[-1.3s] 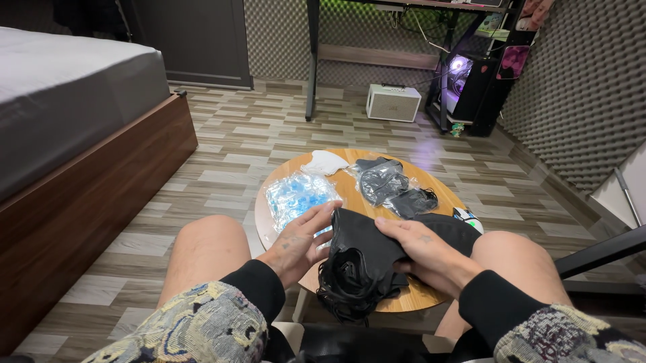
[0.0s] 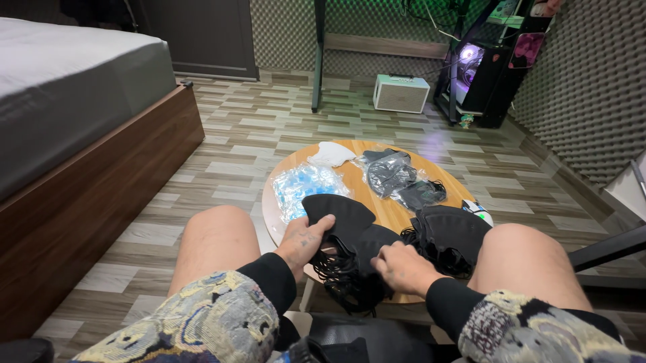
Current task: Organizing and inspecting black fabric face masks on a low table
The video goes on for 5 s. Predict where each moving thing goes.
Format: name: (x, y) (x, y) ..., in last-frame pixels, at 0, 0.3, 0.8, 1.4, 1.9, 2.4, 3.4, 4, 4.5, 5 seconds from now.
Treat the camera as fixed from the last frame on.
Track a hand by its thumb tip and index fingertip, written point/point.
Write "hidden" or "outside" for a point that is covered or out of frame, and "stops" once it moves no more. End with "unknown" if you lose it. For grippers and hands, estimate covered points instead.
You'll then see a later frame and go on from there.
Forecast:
stack of black fabric masks: (338, 227) (340, 227) (340, 225) (339, 219) (357, 236) (362, 235) (365, 241) (341, 225) stops
black fabric mask: (373, 250) (373, 250) (378, 254) (404, 252) (370, 234) (371, 233) hidden hidden hidden hidden
left hand: (333, 215)/(328, 224) (334, 218)/(331, 227) (338, 214)/(332, 223) (340, 210)/(336, 222) (365, 219)/(359, 236) (365, 210)/(362, 233) (349, 178)/(349, 197) (341, 216)/(333, 224) (336, 215)/(333, 221) (336, 218)/(331, 225)
right hand: (373, 259)/(381, 264) (385, 264)/(390, 242) (385, 247)/(390, 241) (411, 226)/(408, 230) (377, 215)/(386, 210) (377, 205)/(383, 201) (380, 213)/(372, 222) (376, 246)/(378, 243) (377, 263)/(382, 265) (377, 270)/(387, 250)

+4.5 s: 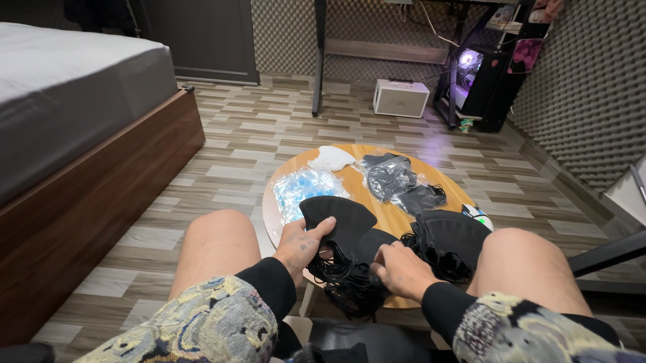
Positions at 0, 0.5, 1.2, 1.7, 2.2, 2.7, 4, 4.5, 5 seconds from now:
stack of black fabric masks: (337, 226) (338, 227) (335, 229) (336, 230) (335, 227) (336, 214) (362, 238) (362, 242) (368, 244)
black fabric mask: (371, 251) (371, 251) (371, 251) (372, 255) (393, 246) (380, 241) (369, 232) hidden hidden
left hand: (333, 218)/(331, 224) (333, 220)/(329, 227) (331, 222)/(327, 229) (336, 222)/(329, 229) (334, 217)/(325, 224) (350, 213)/(340, 222) (351, 193)/(349, 218) (339, 196)/(345, 195) (371, 232)/(366, 240)
right hand: (375, 265)/(380, 268) (375, 273)/(385, 253) (378, 272)/(386, 272) (376, 281)/(390, 244) (402, 231)/(403, 231) (391, 211)/(379, 220) (380, 202)/(376, 214) (378, 210)/(369, 221) (375, 205)/(370, 216)

